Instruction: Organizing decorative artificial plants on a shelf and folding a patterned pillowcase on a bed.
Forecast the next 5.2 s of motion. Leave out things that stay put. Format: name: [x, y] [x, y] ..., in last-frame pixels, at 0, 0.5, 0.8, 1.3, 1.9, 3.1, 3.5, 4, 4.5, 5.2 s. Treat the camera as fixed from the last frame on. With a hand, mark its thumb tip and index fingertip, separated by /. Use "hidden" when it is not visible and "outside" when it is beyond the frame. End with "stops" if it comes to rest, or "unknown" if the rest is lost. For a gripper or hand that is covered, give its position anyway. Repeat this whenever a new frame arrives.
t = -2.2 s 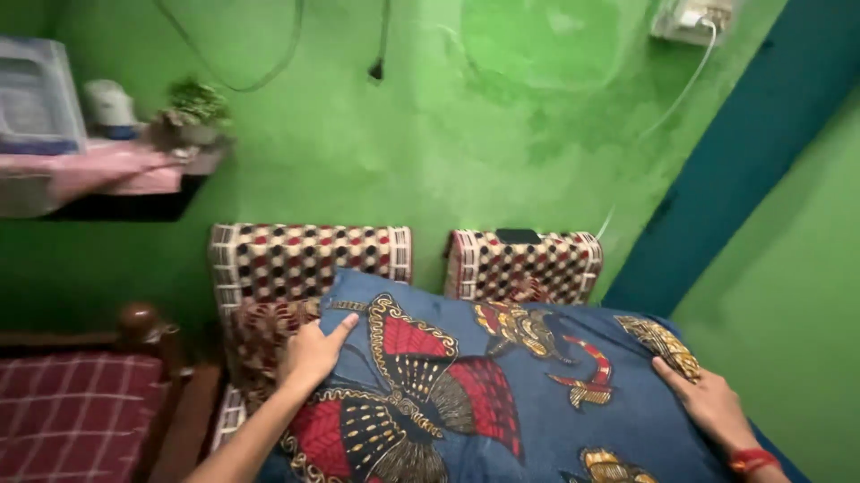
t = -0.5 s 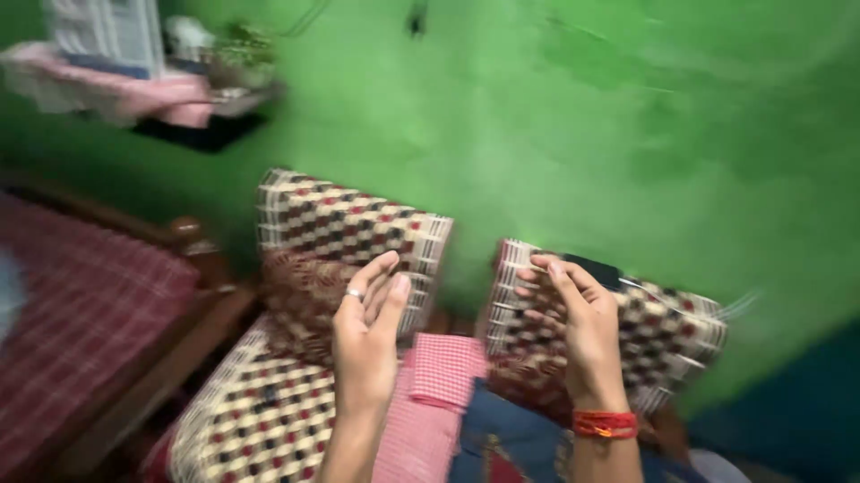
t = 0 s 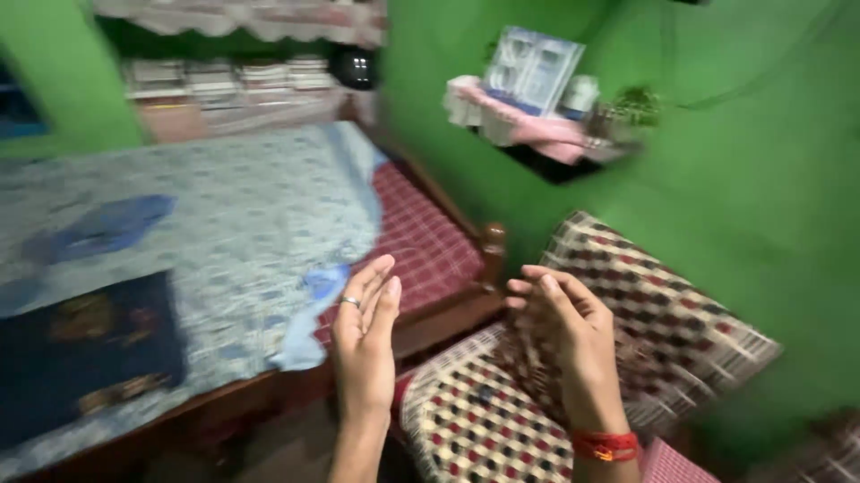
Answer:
blue paisley pillowcase: [105, 228] [105, 228] [105, 228] [105, 228] [105, 228] [57, 261] [51, 277] [13, 272] [53, 308] [72, 349]
left hand: [389, 283]/[387, 260] [142, 287]/[147, 267] [61, 271]/[64, 255] outside outside outside outside outside outside outside
right hand: [550, 278]/[528, 269] [316, 236]/[303, 234] [210, 206]/[199, 211] outside outside [17, 309]/[11, 303] [27, 291]/[28, 284] [60, 247]/[61, 241] [98, 290]/[104, 286] [127, 291]/[144, 296]

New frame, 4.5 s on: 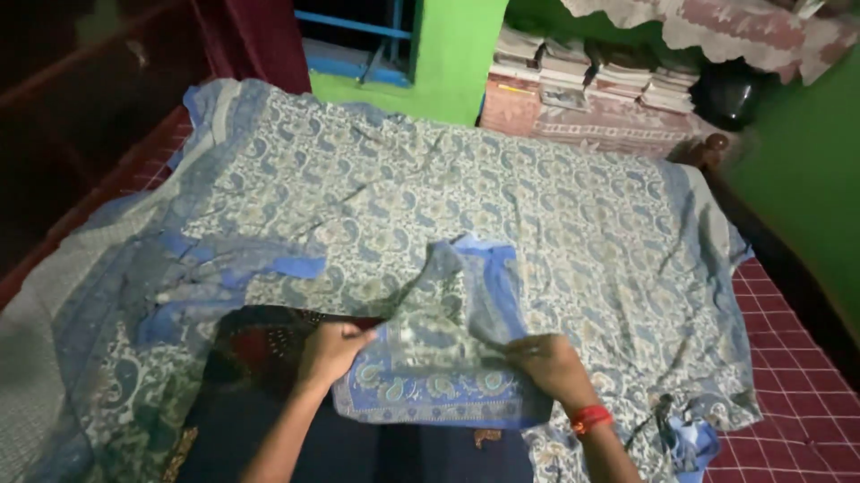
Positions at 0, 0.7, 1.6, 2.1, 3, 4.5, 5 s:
blue paisley pillowcase: [450, 342] [459, 406] [474, 403] [477, 411] [452, 411] [452, 411] [550, 396]
left hand: [373, 334]/[363, 341] [376, 375]/[364, 375] [421, 377]/[417, 397] [447, 390]/[451, 409] [341, 322]/[345, 316] [504, 390]/[483, 319] [493, 366]/[498, 336]
right hand: [513, 357]/[513, 347] [536, 368]/[542, 375] [516, 407]/[534, 399] [535, 387]/[540, 403] [579, 347]/[573, 336] [490, 365]/[488, 322] [614, 393]/[611, 330]

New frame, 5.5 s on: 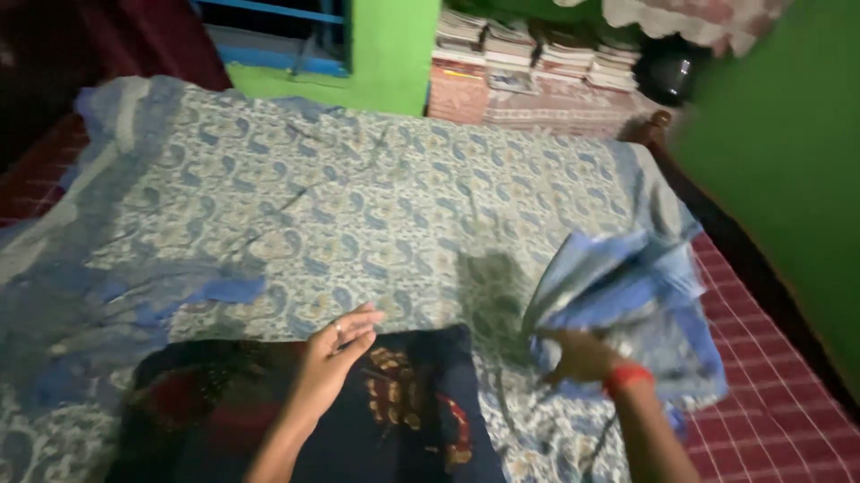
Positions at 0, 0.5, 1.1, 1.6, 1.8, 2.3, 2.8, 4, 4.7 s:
blue paisley pillowcase: [629, 315] [597, 360] stops
blue paisley pillowcase: [121, 315] [121, 315] [120, 307] [124, 323] [123, 335] [289, 286] [414, 290] [392, 311] [469, 318]
left hand: [370, 335]/[380, 317] [242, 357]/[244, 346] [138, 379]/[123, 360] [141, 362]/[142, 374] [179, 335]/[194, 337] [295, 271]/[302, 274] [406, 286]/[422, 281] [357, 271]/[363, 268] [404, 320]/[404, 305]
right hand: [547, 381]/[534, 329] [359, 368]/[382, 321] [296, 373]/[362, 339] [293, 386]/[355, 347] [271, 399]/[315, 354] [361, 319]/[359, 315] [474, 327]/[467, 307] [474, 270]/[466, 252] [604, 275]/[604, 269]

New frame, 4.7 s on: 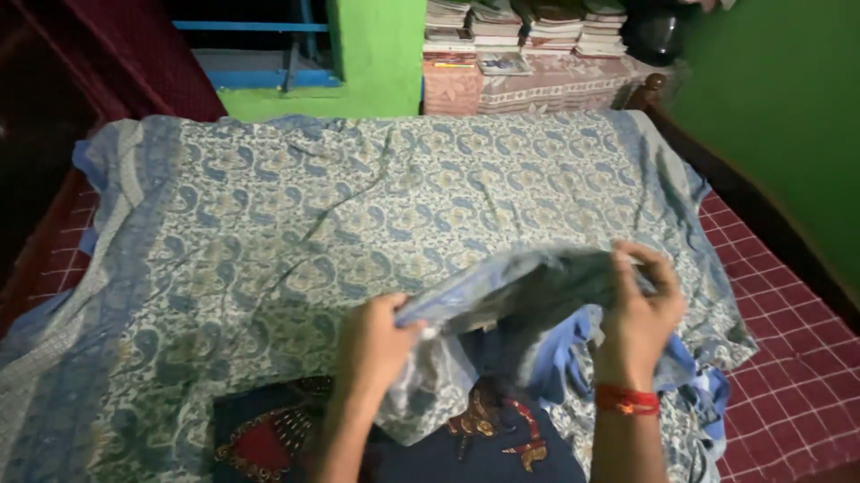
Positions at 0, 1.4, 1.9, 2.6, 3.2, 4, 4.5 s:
blue paisley pillowcase: [497, 315] [500, 288] [506, 331] [498, 321] [541, 321] [505, 301] [409, 333]
left hand: [423, 325]/[419, 309] [447, 322]/[440, 306] [415, 310]/[393, 295] [464, 333]/[479, 300] [453, 350]/[446, 344] [510, 351]/[479, 277] [418, 262]/[415, 270]
right hand: [612, 254]/[611, 248] [532, 274]/[562, 205] [591, 293]/[624, 249] [516, 290]/[509, 281] [593, 273]/[593, 261] [524, 268]/[520, 258] [447, 362]/[449, 317]

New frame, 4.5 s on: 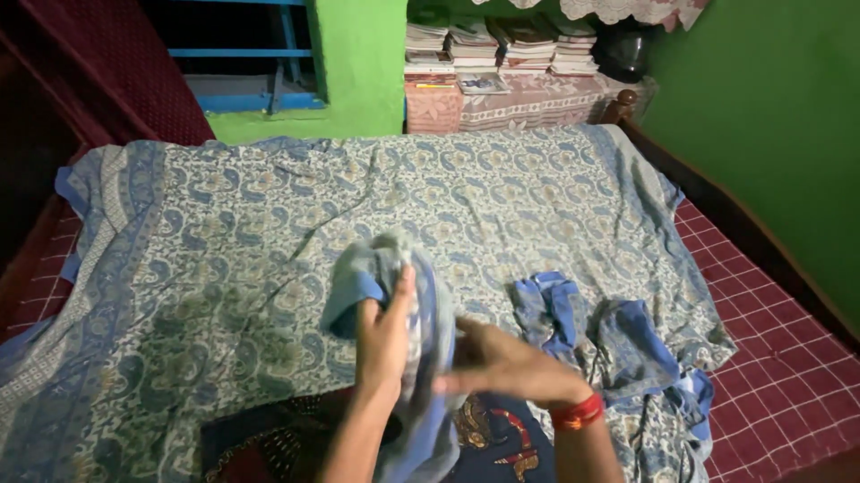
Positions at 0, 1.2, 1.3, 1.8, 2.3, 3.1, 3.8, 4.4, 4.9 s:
navy pillow with gold patches: [329, 445] [329, 445] [329, 445] [374, 444] [358, 396] [363, 416] [378, 417] stops
blue paisley pillowcase: [403, 342] [650, 257] [596, 249] [545, 265] stops
left hand: [408, 273]/[407, 280] [368, 299]/[377, 294] [350, 309]/[360, 305] [236, 457]/[215, 470] [198, 374]/[201, 378] [239, 394]/[240, 406] [355, 416]/[282, 384] [361, 413]/[286, 382] [356, 430]/[285, 387]
right hand: [440, 370]/[441, 325] [626, 227]/[676, 202] [578, 251]/[588, 227] [475, 384]/[494, 356] [482, 316]/[488, 319] [476, 345]/[475, 341] [391, 381]/[433, 329] [391, 385]/[437, 333] [365, 420]/[412, 356]

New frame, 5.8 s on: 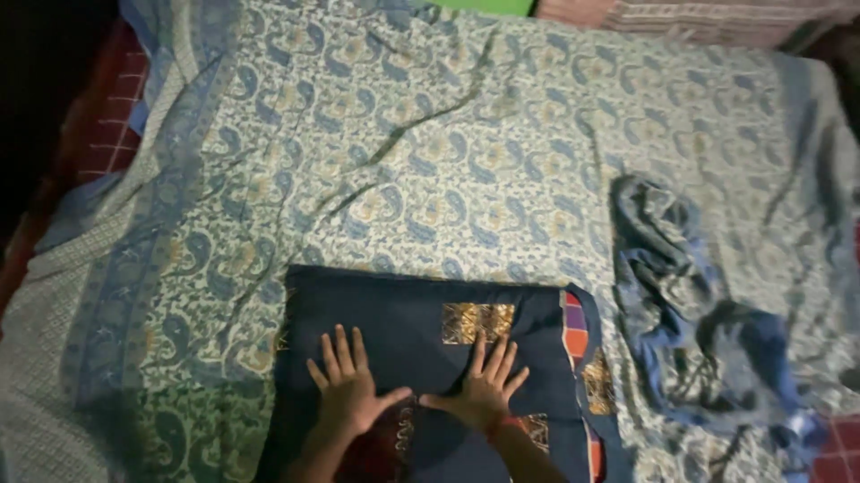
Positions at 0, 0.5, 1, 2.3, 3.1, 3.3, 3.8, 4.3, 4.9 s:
navy pillow with gold patches: [437, 389] [471, 388] [609, 409] [749, 422] stops
left hand: [410, 392]/[352, 331] [376, 377]/[326, 354] [485, 311]/[460, 280] [590, 430]/[612, 331] [594, 418]/[616, 324] [596, 419]/[615, 324] [611, 426]/[618, 323] [643, 409]/[647, 309] [675, 388]/[681, 329]
right hand: [423, 409]/[491, 339] [596, 421]/[629, 423] outside [623, 411]/[693, 373] [627, 398]/[702, 373] [634, 395]/[710, 372] [654, 399]/[722, 377] [672, 399]/[737, 398] [691, 402]/[750, 403]

